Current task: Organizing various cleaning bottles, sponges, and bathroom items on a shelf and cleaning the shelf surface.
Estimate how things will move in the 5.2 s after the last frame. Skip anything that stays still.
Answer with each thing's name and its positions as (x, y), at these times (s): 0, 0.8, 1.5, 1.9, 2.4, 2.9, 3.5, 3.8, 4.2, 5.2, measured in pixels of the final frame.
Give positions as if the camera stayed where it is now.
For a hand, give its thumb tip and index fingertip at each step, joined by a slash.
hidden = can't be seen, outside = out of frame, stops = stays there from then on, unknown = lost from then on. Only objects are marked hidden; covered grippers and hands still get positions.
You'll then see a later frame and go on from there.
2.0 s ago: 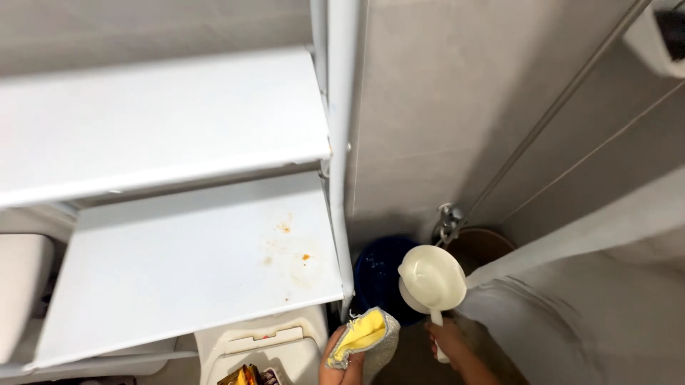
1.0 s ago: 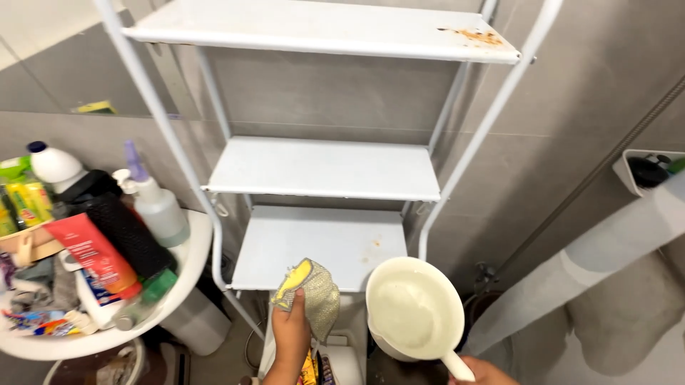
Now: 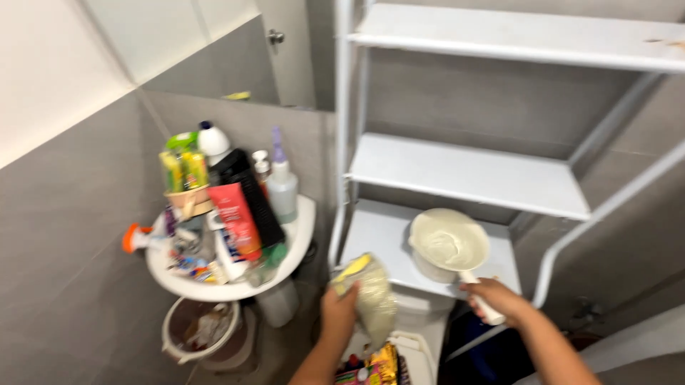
cream plastic water dipper: (448, 245) (451, 239) (451, 239) (451, 239) (478, 235) (529, 248) outside outside outside (639, 307)
yellow and silver mesh scrubbing cloth: (367, 292) (432, 258) (450, 289) (516, 334) (487, 335) (532, 366) outside outside outside (562, 376)
orange Wings detergent sachet: (196, 268) (196, 268) (178, 255) (191, 283) (393, 262) (461, 249) (562, 270) (606, 293) (606, 300) (520, 262)
left hand: (357, 284)/(359, 278) (219, 276)/(205, 273) (180, 257)/(178, 256) (189, 282)/(191, 287) (388, 265)/(386, 261) (460, 249)/(460, 249) (563, 271)/(560, 273) (614, 293)/(607, 289) (617, 298)/(603, 293) (519, 259)/(520, 259)
right hand: (463, 286)/(469, 295) (424, 259)/(435, 247) (465, 279)/(476, 260) (496, 279)/(489, 291) (464, 294)/(457, 288) (514, 326)/(503, 316) outside outside outside outside/(629, 367)

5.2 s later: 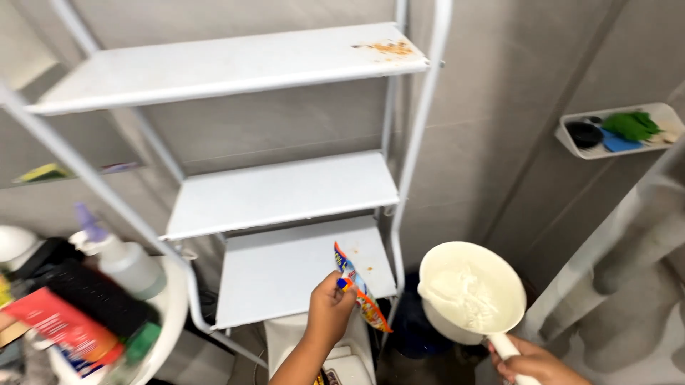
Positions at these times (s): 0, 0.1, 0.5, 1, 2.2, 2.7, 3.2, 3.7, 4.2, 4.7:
cream plastic water dipper: (471, 291) (436, 290) (332, 273) (326, 275) stops
yellow and silver mesh scrubbing cloth: (434, 379) (422, 376) (377, 363) (392, 336) (383, 303) (392, 308) (403, 312) (413, 320) (370, 345) (338, 360)
orange Wings detergent sachet: (360, 289) (333, 292) (290, 301) (284, 305) (284, 281) (277, 277) (270, 280) (276, 274) (308, 285) (266, 323)
left hand: (356, 287)/(357, 286) (331, 293)/(332, 295) (295, 301)/(286, 308) (296, 312)/(286, 321) (281, 293)/(274, 289) (273, 287)/(264, 279) (266, 290)/(257, 284) (270, 283)/(259, 277) (276, 297)/(303, 289) (243, 337)/(230, 306)
right hand: (501, 360)/(485, 345) (475, 364)/(454, 344) (348, 326)/(343, 320) (343, 286)/(357, 296) (349, 258)/(343, 254) (359, 262)/(353, 256) (373, 262)/(366, 254) (382, 264)/(372, 256) (321, 296)/(319, 292) (275, 325)/(289, 339)

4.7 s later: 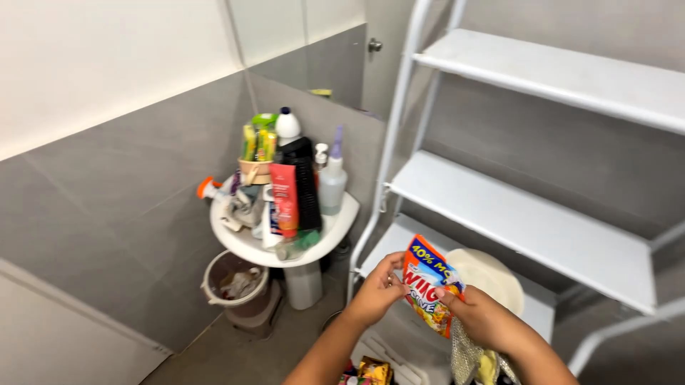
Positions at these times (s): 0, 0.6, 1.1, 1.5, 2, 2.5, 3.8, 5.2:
cream plastic water dipper: (487, 284) (487, 284) (487, 284) (487, 284) (487, 279) (477, 275) (470, 276) (479, 274)
yellow and silver mesh scrubbing cloth: (481, 360) (280, 280) (284, 263) (351, 273) (513, 264) (498, 284) hidden (494, 271)
orange Wings detergent sachet: (430, 286) (254, 228) stops
left hand: (405, 282)/(406, 253) (244, 227)/(247, 228) (250, 245)/(242, 242) (376, 283)/(385, 266) (490, 265)/(494, 254) (468, 293)/(469, 286) (465, 290)/(460, 279) (487, 254)/(477, 245)
right hand: (439, 292)/(437, 311) (309, 250)/(309, 235) (331, 242)/(334, 233) (409, 256)/(408, 250) (473, 334)/(479, 324) (470, 339)/(468, 327) (474, 344)/(471, 331) (476, 340)/(468, 329)

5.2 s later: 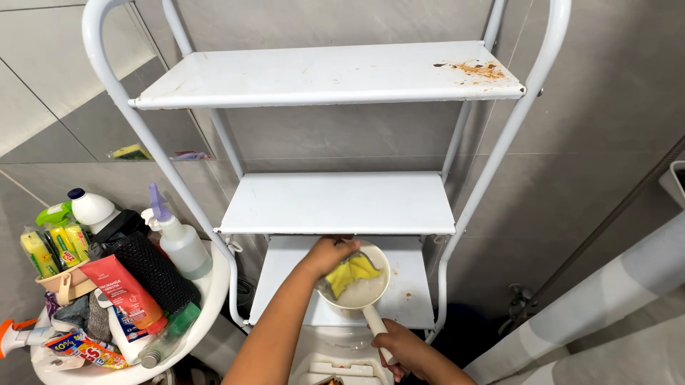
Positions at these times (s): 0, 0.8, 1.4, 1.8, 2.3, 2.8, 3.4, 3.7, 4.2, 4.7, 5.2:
yellow and silver mesh scrubbing cloth: (351, 274) (361, 267) (352, 282) (345, 293) stops
white basket of toiletries and sachets: (331, 381) (331, 381) (331, 381) (331, 381) (331, 381) (331, 381) outside outside outside outside (124, 362)
left hand: (359, 248)/(351, 242) (358, 266)/(354, 248) (360, 292)/(357, 285) (356, 282)/(347, 288) (346, 297)/(346, 291) (245, 339)/(231, 328) outside outside outside outside outside/(138, 382)
right hand: (375, 343)/(371, 330) (375, 344)/(371, 329) (377, 341)/(370, 328) (395, 310)/(378, 328) (411, 322)/(385, 326) (382, 352)/(376, 346) outside outside outside (241, 358)/(241, 354) (186, 336)/(188, 324)

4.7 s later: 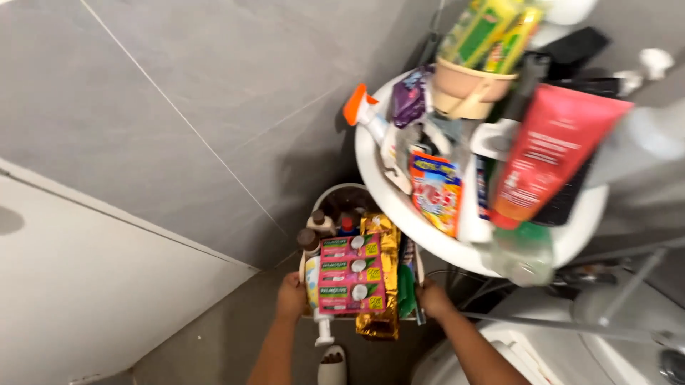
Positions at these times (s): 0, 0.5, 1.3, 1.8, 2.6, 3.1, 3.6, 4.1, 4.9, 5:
white basket of toiletries and sachets: (359, 274) (345, 222) (341, 225) (341, 225) (341, 225) hidden hidden hidden hidden hidden
left hand: (304, 283)/(306, 275) (313, 233)/(313, 228) (295, 245)/(293, 242) (315, 272)/(324, 270) outside outside outside outside outside outside
right hand: (416, 288)/(414, 282) (403, 240)/(407, 229) (430, 258)/(435, 253) (390, 296)/(387, 283) outside outside outside unknown

